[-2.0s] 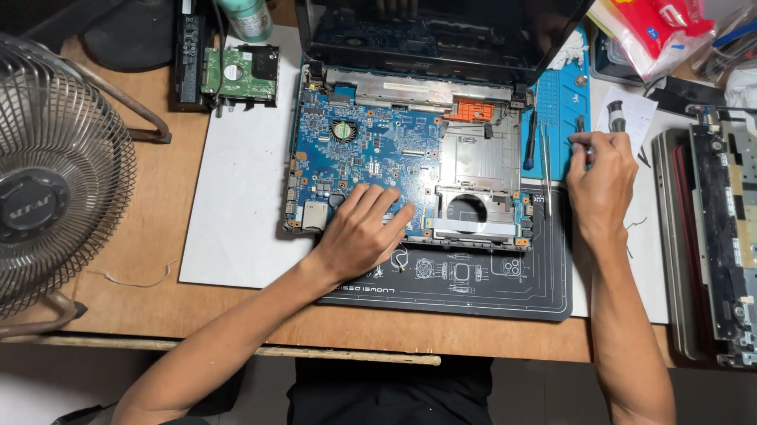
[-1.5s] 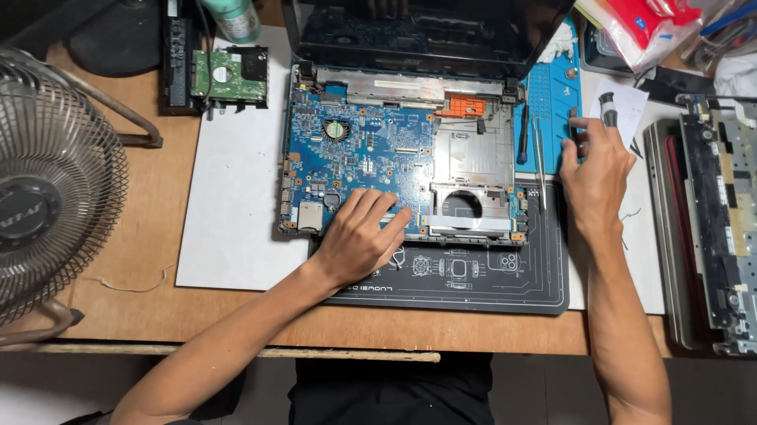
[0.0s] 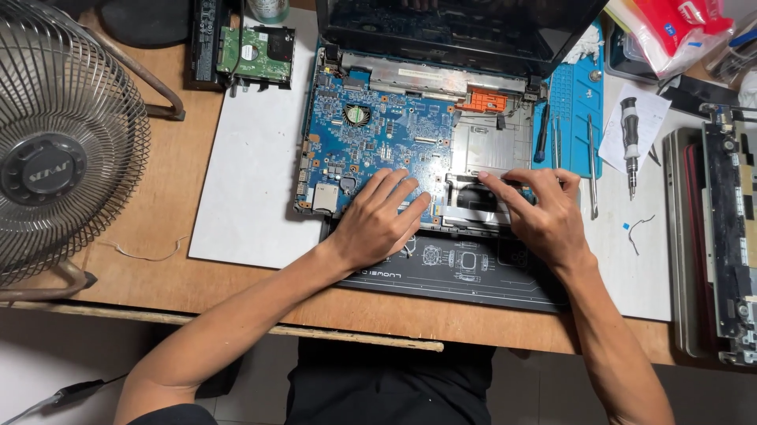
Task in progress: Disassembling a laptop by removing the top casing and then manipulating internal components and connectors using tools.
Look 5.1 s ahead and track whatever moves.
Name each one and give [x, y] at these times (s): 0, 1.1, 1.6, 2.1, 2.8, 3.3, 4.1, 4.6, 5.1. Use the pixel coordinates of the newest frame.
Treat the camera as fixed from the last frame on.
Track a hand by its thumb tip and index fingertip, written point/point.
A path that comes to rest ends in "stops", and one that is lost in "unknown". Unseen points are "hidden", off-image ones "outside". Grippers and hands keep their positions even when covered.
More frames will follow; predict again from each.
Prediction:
black tweezers: [487, 181] [480, 187] [482, 187] [481, 187] [470, 209] [471, 209] [473, 208] [473, 207] [474, 218]
left hand: [417, 208]/[428, 198] [418, 204]/[422, 195] [418, 204]/[422, 195] [420, 207]/[428, 194] [422, 216]/[434, 203] stops
right hand: [506, 184]/[485, 177] [497, 189]/[478, 186] [501, 194]/[481, 188] [500, 197]/[481, 188] [476, 217]/[466, 209] [475, 222]/[466, 212] [477, 222]/[465, 210] [477, 219]/[466, 209] [468, 220]/[468, 207]

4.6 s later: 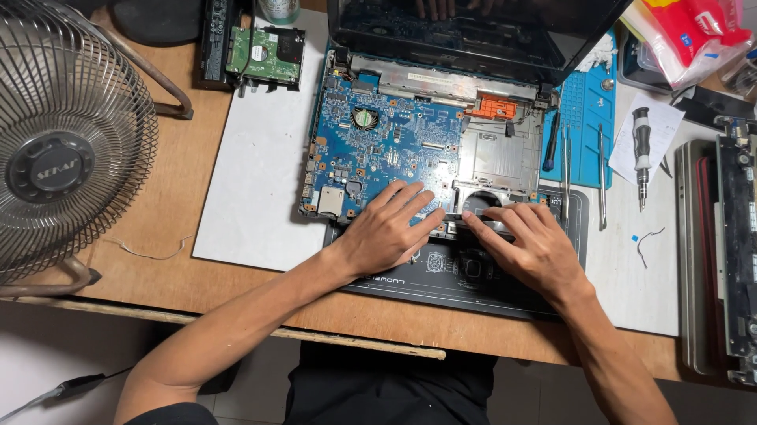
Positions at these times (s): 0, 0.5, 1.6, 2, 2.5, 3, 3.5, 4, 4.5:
black tweezers: [478, 216] [479, 227] [484, 225] [487, 225] [576, 169] [647, 246] [564, 206] [522, 206] [516, 207]
left hand: [429, 228]/[444, 211] [430, 228]/[444, 210] [428, 228]/[441, 211] [429, 230]/[441, 213] [429, 230]/[441, 213] [437, 218]/[450, 200] [477, 235]/[487, 221] [486, 227]/[492, 216] [484, 228]/[489, 219]
right hand: [481, 228]/[471, 218] [473, 229]/[473, 216] [479, 226]/[486, 216] [481, 225]/[490, 215] [592, 183]/[576, 184] [626, 214]/[626, 205] [551, 216]/[546, 203] [528, 220]/[518, 211] [526, 221]/[515, 211]

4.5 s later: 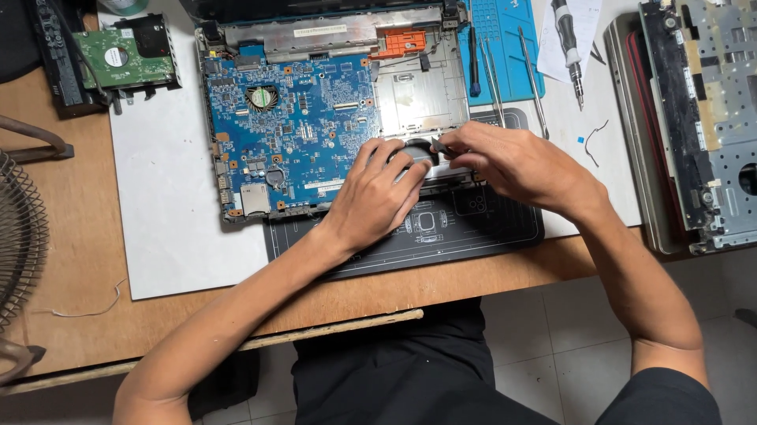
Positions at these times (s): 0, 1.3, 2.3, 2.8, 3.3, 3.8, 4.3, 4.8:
black tweezers: [444, 149] [423, 190] [480, 125] [537, 68] [510, 135] [584, 159] outside [567, 82]
white ribbon cable with blue ends: [438, 171] [438, 171] [438, 171] [438, 171] [445, 166] [534, 156] [733, 131] [723, 134]
left hand: [421, 179]/[425, 168] [420, 181]/[425, 169] [422, 181]/[425, 168] [436, 187]/[442, 165] [435, 174]/[441, 158] [549, 162]/[563, 149] [544, 135]/[571, 91] [452, 133]/[460, 121]
right hand: [457, 160]/[444, 153] [453, 183]/[425, 187] [483, 141]/[480, 129] [540, 81]/[538, 65] [479, 153]/[486, 126] [572, 167]/[580, 145] [718, 150]/outside [568, 93]/[571, 76]

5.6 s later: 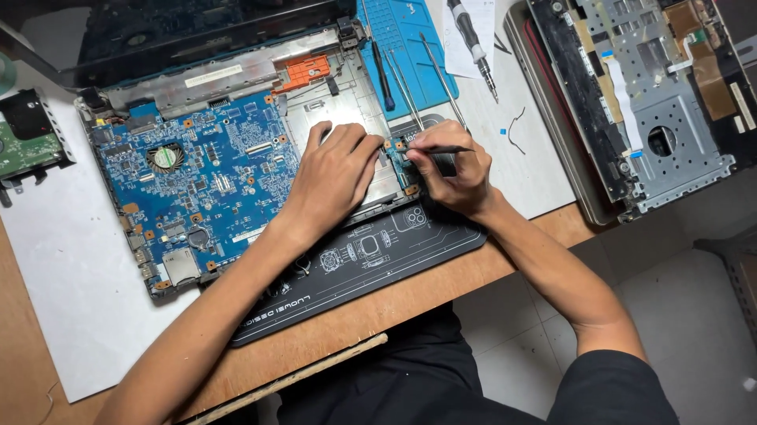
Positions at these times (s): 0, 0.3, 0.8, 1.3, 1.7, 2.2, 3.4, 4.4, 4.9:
black tweezers: [435, 149] [517, 105] [516, 119] [466, 66] [431, 56] [453, 17] [449, 111] [355, 132] [453, 123]
left hand: [375, 154]/[380, 147] [374, 155]/[380, 148] [373, 154]/[379, 148] [373, 158]/[376, 147] [373, 159]/[375, 146] [373, 159]/[377, 145] [373, 154]/[376, 150] [365, 158]/[368, 160] [372, 154]/[376, 152]
right hand: [412, 151]/[421, 147] [506, 116]/[502, 114] [508, 135]/[506, 131] [455, 82]/[460, 83] [430, 73]/[431, 66] [454, 34]/[453, 31] [423, 121]/[437, 113] [369, 147]/[369, 142] [435, 130]/[447, 123]

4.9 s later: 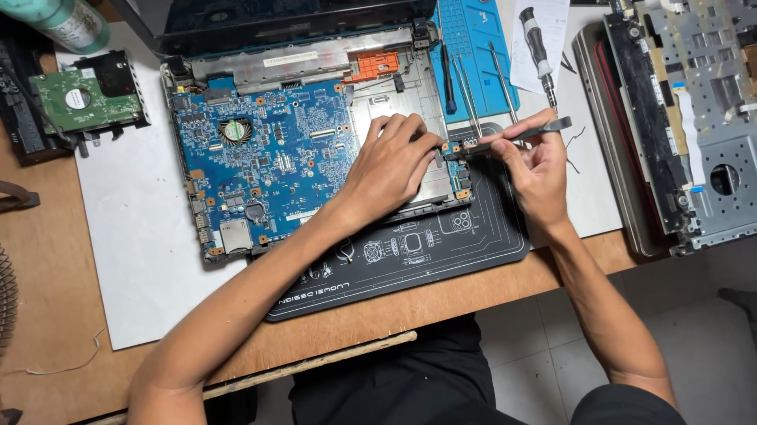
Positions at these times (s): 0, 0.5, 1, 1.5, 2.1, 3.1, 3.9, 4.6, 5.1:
black tweezers: [520, 136] [446, 150] [522, 52] [466, 133] [463, 139] [551, 60] [541, 49] [481, 101] [470, 84]
small blue USB circuit board: [458, 172] [458, 172] [461, 169] [457, 167] [457, 169] [523, 98] [519, 92] hidden hidden
left hand: [432, 155]/[436, 154] [430, 156]/[434, 157] [433, 156]/[452, 141] [430, 156]/[440, 145] [430, 156]/[437, 150] [433, 156]/[444, 149] [434, 161]/[441, 149] [171, 143]/[183, 127] [174, 149]/[176, 133]
right hand: [501, 140]/[514, 134] [449, 152]/[447, 146] [506, 79]/[504, 75] [453, 144]/[451, 137] [455, 157]/[451, 142] [533, 59]/[531, 70] [566, 54]/[557, 39] [507, 93]/[503, 77] [521, 76]/[501, 63]

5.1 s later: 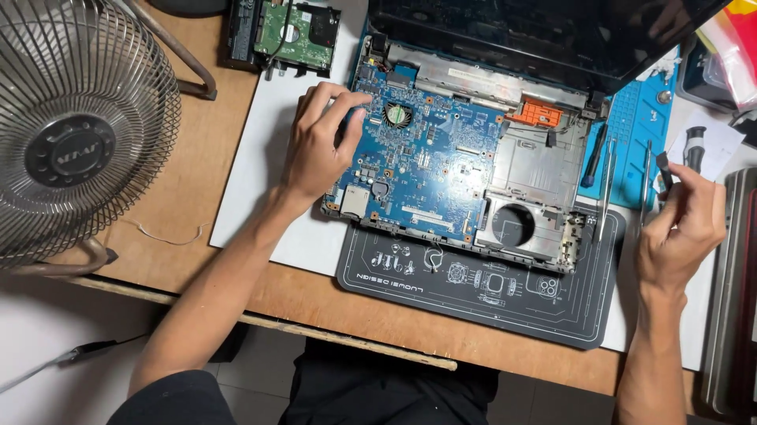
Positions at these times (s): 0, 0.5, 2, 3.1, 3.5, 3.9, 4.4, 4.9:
black tweezers: [666, 177] [666, 172] [643, 169] [645, 182] stops
black screwdriver with blue cap: [594, 156] [594, 156] [594, 156] [620, 168] [663, 205] [697, 232] [697, 238] [706, 219]
right hand: [685, 186]/[671, 166] [664, 182]/[656, 174] [599, 200]/[598, 177] [616, 187]/[631, 181] [671, 212]/[686, 207] [716, 239]/[739, 236] [711, 244]/[752, 260] [699, 218]/[756, 241]

